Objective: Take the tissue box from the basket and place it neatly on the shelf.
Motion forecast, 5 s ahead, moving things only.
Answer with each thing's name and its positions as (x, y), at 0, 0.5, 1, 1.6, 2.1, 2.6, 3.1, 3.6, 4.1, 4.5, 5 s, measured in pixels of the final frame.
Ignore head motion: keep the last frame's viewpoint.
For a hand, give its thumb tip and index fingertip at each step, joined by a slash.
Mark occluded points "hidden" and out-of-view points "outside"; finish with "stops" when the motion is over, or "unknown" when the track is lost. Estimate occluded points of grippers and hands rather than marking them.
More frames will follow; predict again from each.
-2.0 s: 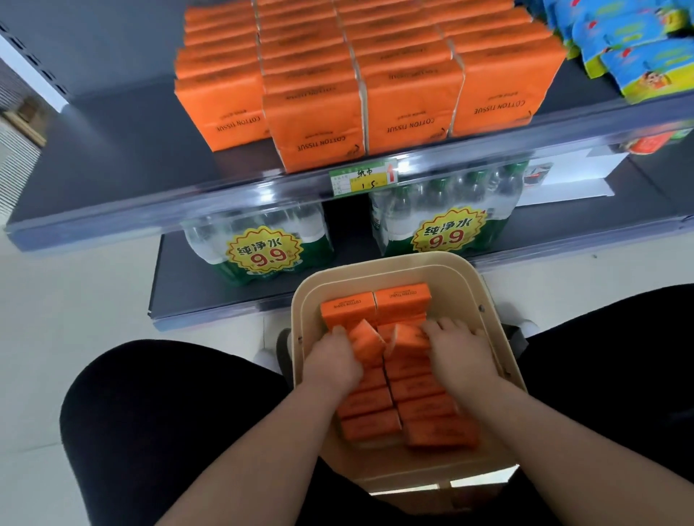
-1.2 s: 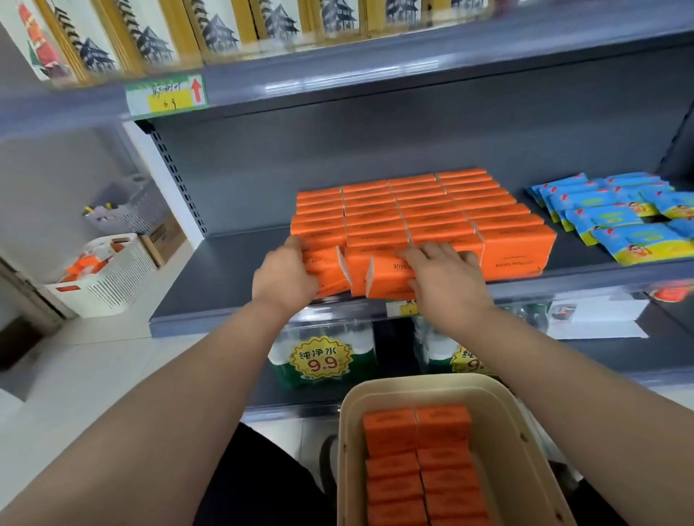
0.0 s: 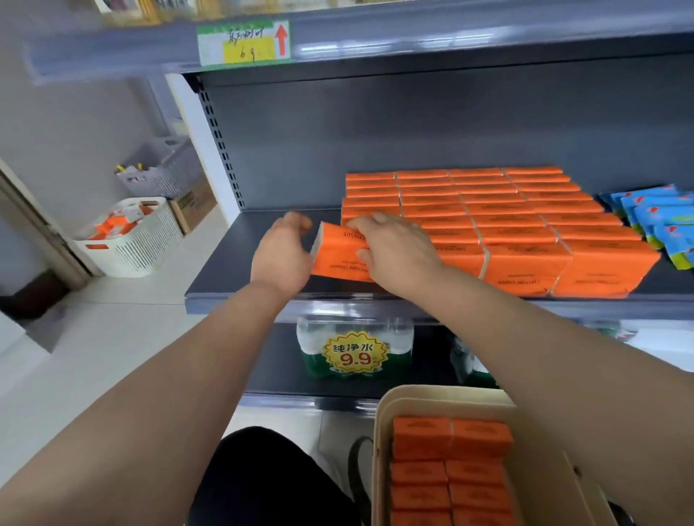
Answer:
orange tissue pack: (345, 253) (370, 269) stops
orange tissue pack: (422, 437) (422, 437) (422, 437) (422, 437) (422, 437) (422, 437) (432, 432) (427, 436) (396, 395) (360, 282) (305, 223)
orange tissue pack: outside outside outside outside outside (501, 516) (499, 504) (474, 453) (463, 413) (447, 271) (406, 200)
left hand: (298, 244)/(304, 221) (330, 289)/(337, 273) (339, 290)/(342, 262) (444, 498)/(444, 476) (437, 495)/(445, 477) (429, 479)/(436, 462) (420, 437)/(426, 418) (418, 441)/(418, 423) (385, 403)/(383, 384) (340, 285)/(335, 265) (290, 216)/(285, 205)
right hand: (358, 247)/(348, 219) (385, 259)/(362, 234) (430, 313)/(404, 284) outside/(503, 501) outside outside/(490, 488) (510, 506)/(492, 485) (483, 455)/(469, 433) (478, 425)/(467, 388) (458, 289)/(448, 246) (422, 212)/(403, 171)

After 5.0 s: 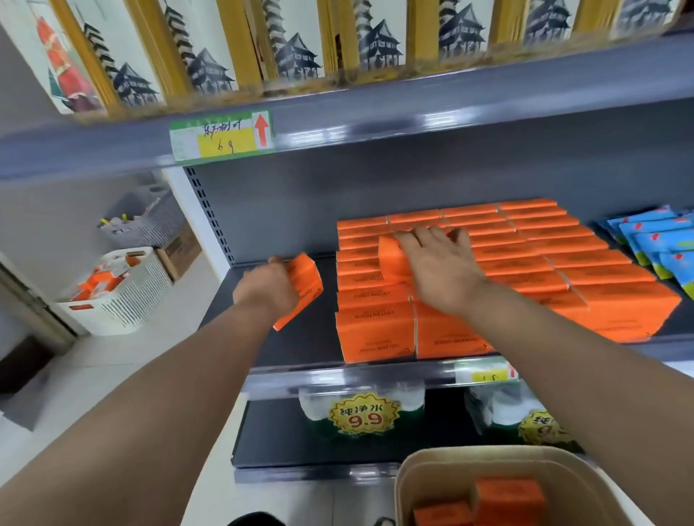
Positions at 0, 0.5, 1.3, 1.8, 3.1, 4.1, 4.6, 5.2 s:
orange tissue pack: (297, 287) (314, 243) (312, 235) stops
orange tissue pack: (403, 258) (394, 234) (295, 250) (318, 255) (312, 248) stops
orange tissue pack: (509, 499) (509, 499) (509, 499) (509, 499) (509, 499) (509, 499) (413, 497) outside
beige plastic basket: (515, 510) hidden hidden hidden outside outside stops
left hand: (281, 284)/(274, 270) (293, 241)/(300, 225) (272, 268)/(277, 251) (293, 264)/(281, 244) outside/(397, 523) outside/(338, 511) outside outside
right hand: (421, 270)/(397, 228) (399, 230)/(381, 197) (294, 235)/(279, 226) (325, 228)/(307, 212) outside outside/(415, 511) (418, 499)/(405, 477) outside/(435, 525)

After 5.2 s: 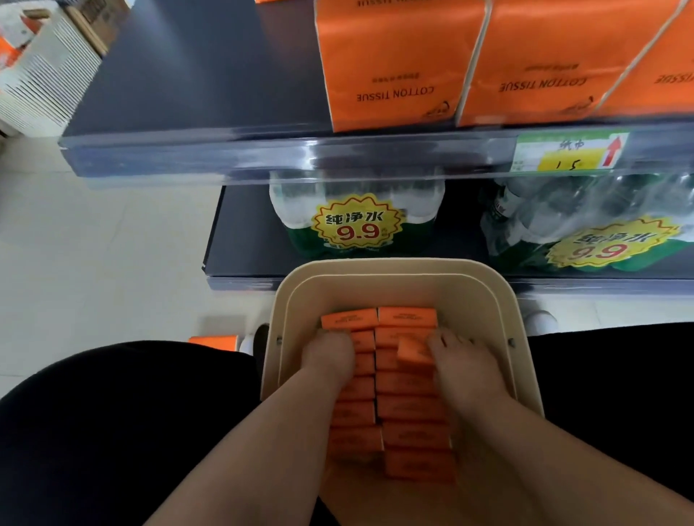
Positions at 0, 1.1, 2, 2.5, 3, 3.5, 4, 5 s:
orange tissue pack: (358, 342) (358, 328) outside outside outside outside stops
orange tissue pack: (421, 351) (422, 335) outside outside outside outside outside outside
left hand: (342, 349)/(346, 345) (342, 338)/(340, 315) (146, 5)/outside outside outside outside (191, 15)/outside (266, 188)/(287, 133)
right hand: (437, 357)/(425, 333) (444, 344)/(426, 321) outside outside outside outside outside (420, 221)/(394, 175)

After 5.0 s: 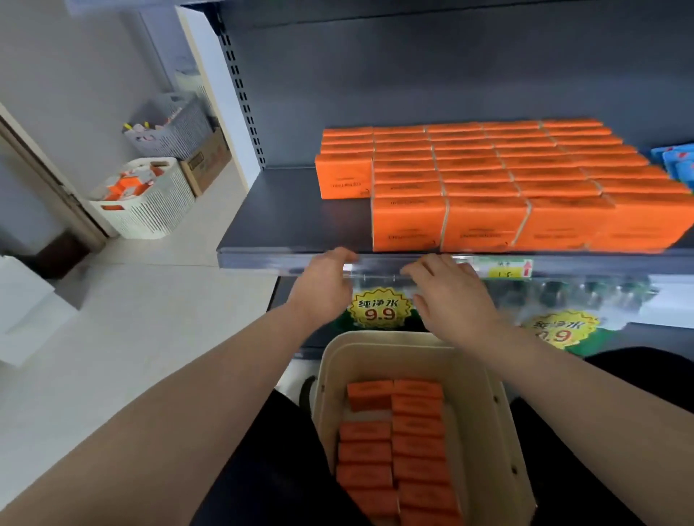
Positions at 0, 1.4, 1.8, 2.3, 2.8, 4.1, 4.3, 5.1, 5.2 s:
orange tissue pack: (364, 432) (364, 432) (364, 432) (376, 428) (377, 389) (333, 195) (333, 192) (338, 172) (338, 172)
orange tissue pack: (418, 426) (414, 421) (420, 391) (426, 398) (426, 384) (430, 152) (424, 167) (357, 143) (329, 153)
left hand: (343, 277)/(354, 252) (362, 421)/(366, 410) (370, 412)/(372, 406) (369, 420)/(371, 415) (387, 406)/(375, 391) (308, 190)/(311, 177) (308, 187)/(312, 175) (291, 178)/(291, 153) (282, 187)/(287, 165)
right hand: (421, 297)/(407, 273) (419, 428)/(418, 416) (430, 406)/(429, 389) (435, 399)/(424, 378) (438, 384)/(425, 362) (455, 152)/(437, 113) (449, 166)/(429, 129) (367, 134)/(360, 99) (335, 144)/(326, 110)

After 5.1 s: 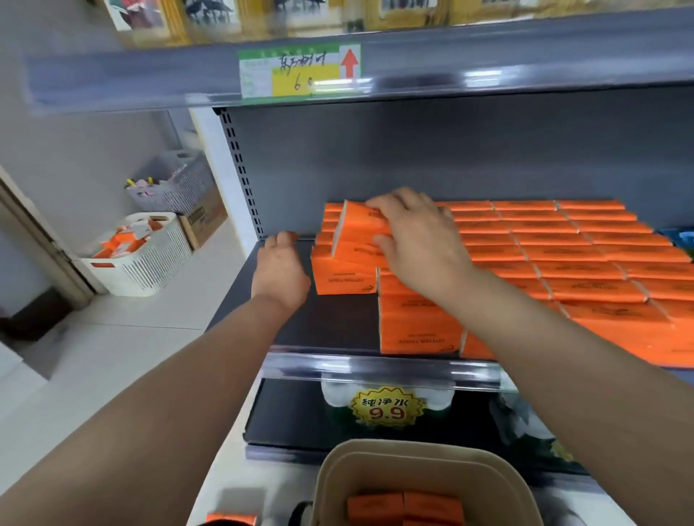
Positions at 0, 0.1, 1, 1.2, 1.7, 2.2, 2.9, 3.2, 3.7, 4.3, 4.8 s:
orange tissue pack: (365, 234) (334, 242) (340, 286) (342, 294) stops
orange tissue pack: outside outside outside outside outside outside outside outside outside outside (391, 486)
orange tissue pack: outside outside outside outside outside outside outside outside outside outside (475, 490)
left hand: (290, 269)/(291, 240) (280, 280)/(287, 253) (296, 310)/(292, 274) (296, 333)/(315, 305) (371, 506)/(389, 475) outside outside outside outside outside/(377, 524) (382, 475)/(363, 461)
right hand: (378, 233)/(370, 196) (342, 240)/(332, 204) (362, 284)/(346, 253) (381, 321)/(363, 292) (481, 498)/(454, 467) outside outside outside outside outside (510, 512)/(486, 455)

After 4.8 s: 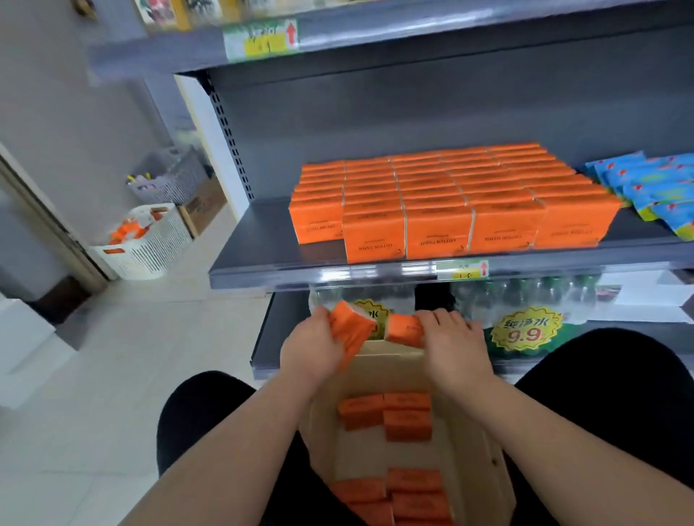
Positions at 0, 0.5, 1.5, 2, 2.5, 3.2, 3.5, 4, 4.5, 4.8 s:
orange tissue pack: (349, 329) (309, 228) (312, 219) (312, 219) (312, 219) (312, 219) (312, 219) hidden hidden hidden
orange tissue pack: (409, 331) (395, 184) (305, 184) (300, 240) (314, 243) (315, 250) stops
left hand: (344, 326)/(332, 320) (290, 229)/(284, 218) (260, 233)/(260, 197) (269, 264)/(276, 236) (279, 267)/(277, 235) (355, 386)/(362, 364) (356, 420)/(361, 403) (364, 423)/(363, 412) (358, 412)/(360, 402) (358, 405)/(359, 398)
right hand: (430, 338)/(416, 309) (423, 191)/(408, 160) (320, 181)/(298, 146) (313, 232)/(287, 206) (335, 240)/(310, 208) (430, 375)/(413, 354) (429, 406)/(416, 396) (411, 415)/(400, 406) (423, 447)/(419, 433) (419, 447)/(415, 428)

